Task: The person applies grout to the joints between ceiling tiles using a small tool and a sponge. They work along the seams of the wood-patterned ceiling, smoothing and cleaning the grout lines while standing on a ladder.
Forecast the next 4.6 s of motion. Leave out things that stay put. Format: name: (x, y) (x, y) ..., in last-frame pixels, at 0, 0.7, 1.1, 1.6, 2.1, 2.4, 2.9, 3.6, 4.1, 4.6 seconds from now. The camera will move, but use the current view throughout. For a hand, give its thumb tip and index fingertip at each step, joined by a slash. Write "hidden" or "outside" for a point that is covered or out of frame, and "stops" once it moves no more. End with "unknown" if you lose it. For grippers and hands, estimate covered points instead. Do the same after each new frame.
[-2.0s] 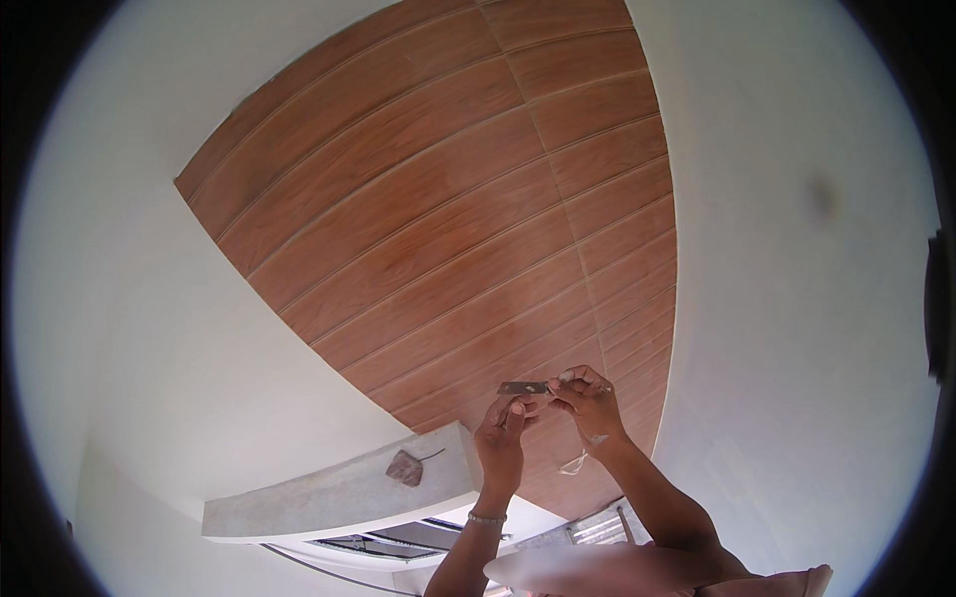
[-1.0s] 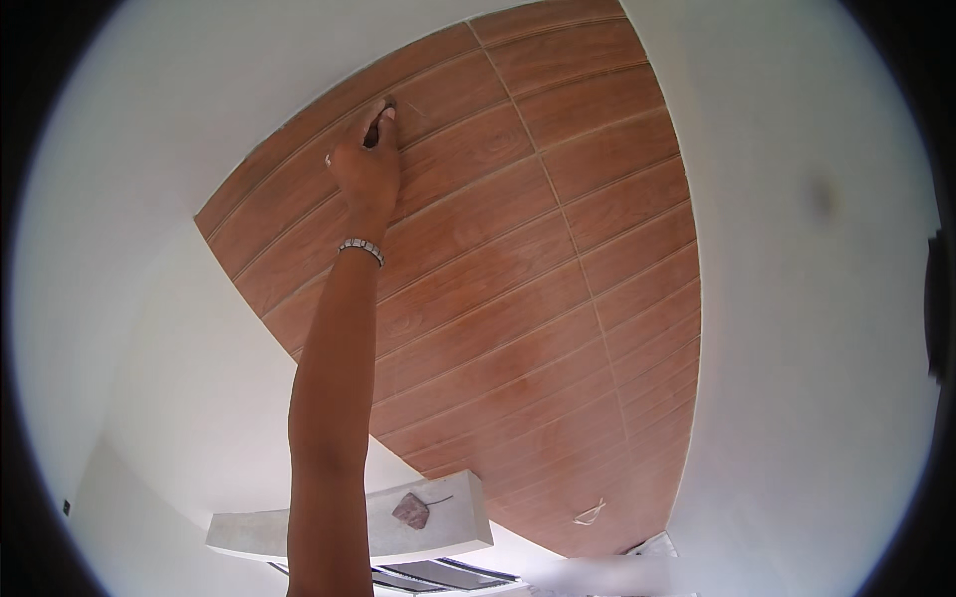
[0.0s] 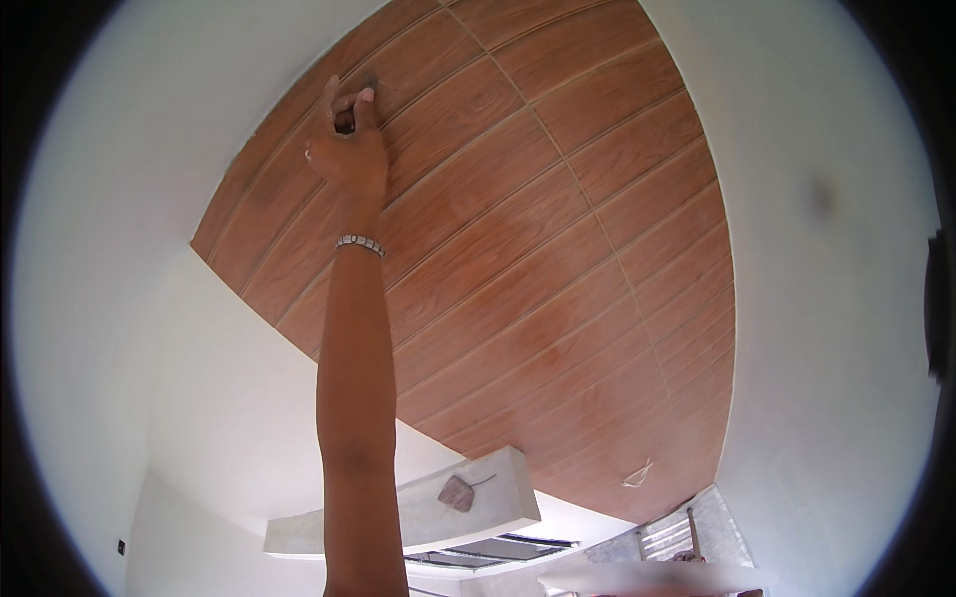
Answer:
small metal scraper blade: (351, 113) (346, 115) (343, 99) (357, 93) (352, 102) (353, 101) (350, 98) (354, 101) (354, 107) (351, 99)
left hand: (367, 94)/(351, 86) (343, 91)/(335, 87) (362, 87)/(358, 78) (360, 88)/(364, 76) (356, 90)/(362, 78) (357, 89)/(366, 77) (359, 88)/(369, 75) (359, 89)/(368, 76) (364, 91)/(367, 76) (362, 86)/(358, 80)
right hand: outside (752, 578)/(752, 576) (748, 588)/(748, 587) (759, 583)/(755, 581) (756, 583)/(753, 582) stops

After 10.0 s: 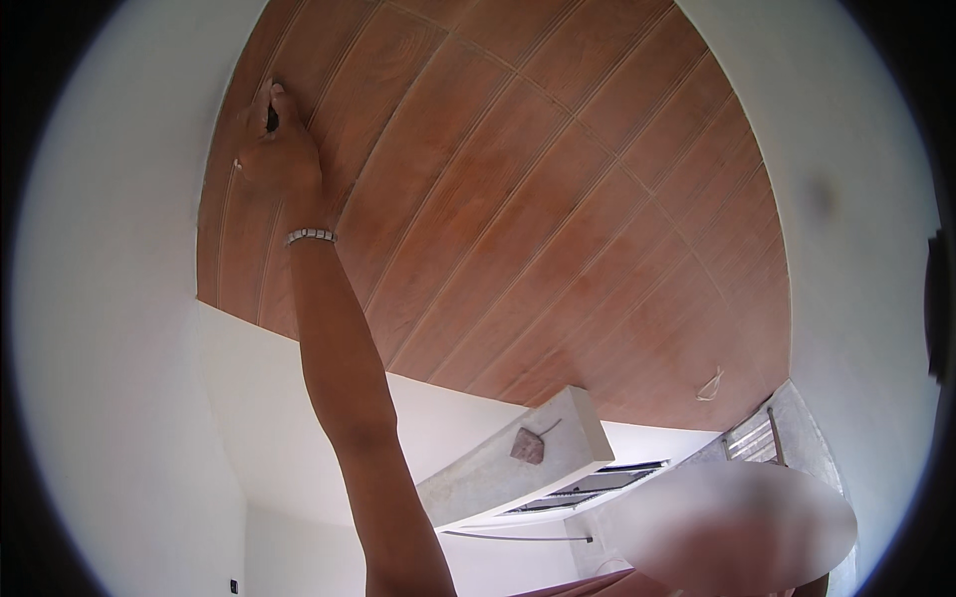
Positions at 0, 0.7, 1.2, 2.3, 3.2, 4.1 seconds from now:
left hand: (276, 90)/(272, 84) (282, 86)/(271, 88) (285, 84)/(276, 89) (289, 86)/(280, 87) (297, 85)/(288, 84) (300, 87)/(292, 84)
right hand: (829, 501)/(828, 502) (829, 504)/(825, 506) (827, 501)/(826, 504) (825, 503)/(825, 506) (806, 511)/(803, 517) (804, 506)/(801, 513)

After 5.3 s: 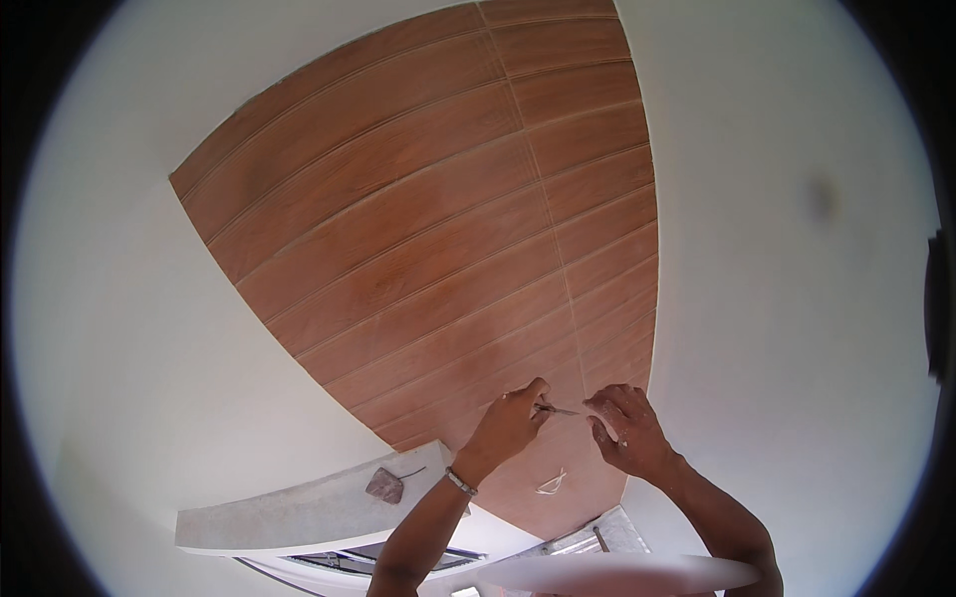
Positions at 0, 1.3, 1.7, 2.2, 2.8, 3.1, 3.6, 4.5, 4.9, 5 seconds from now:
small metal scraper blade: (557, 410) (481, 108) (462, 79) (469, 88) (468, 88) (468, 89) (461, 89) (471, 84) stops
left hand: (546, 407)/(543, 393) (416, 469)/(418, 468) (421, 467)/(419, 465) stops
right hand: (601, 428)/(593, 413) (482, 120)/(477, 105) (459, 77)/(453, 66) (452, 71)/(457, 67) (448, 71)/(453, 67) (451, 70)/(456, 68) (448, 72)/(450, 71) (455, 70)/(458, 67) stops

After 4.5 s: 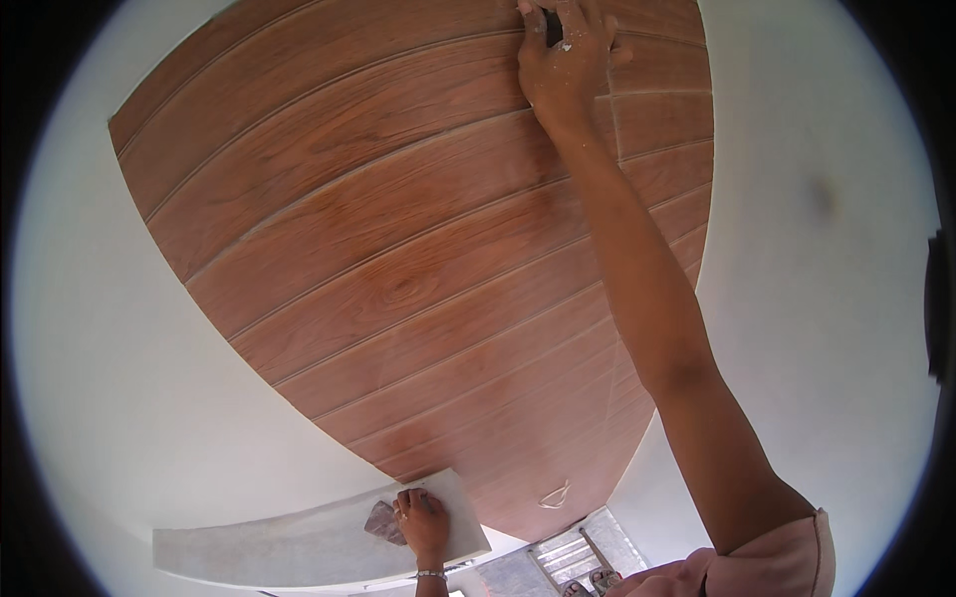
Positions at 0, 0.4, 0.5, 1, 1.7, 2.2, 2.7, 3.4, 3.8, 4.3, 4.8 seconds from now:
small metal scraper blade: (550, 25) (544, 27) (548, 27) (547, 26) (538, 27) (540, 26) (544, 17) outside stops
right hand: (533, 3)/(534, 2) (528, 5)/(530, 7) (532, 6)/(533, 7) (532, 5)/(533, 4) (529, 4)/(530, 6) (526, 5)/(526, 5) outside outside outside outside outside

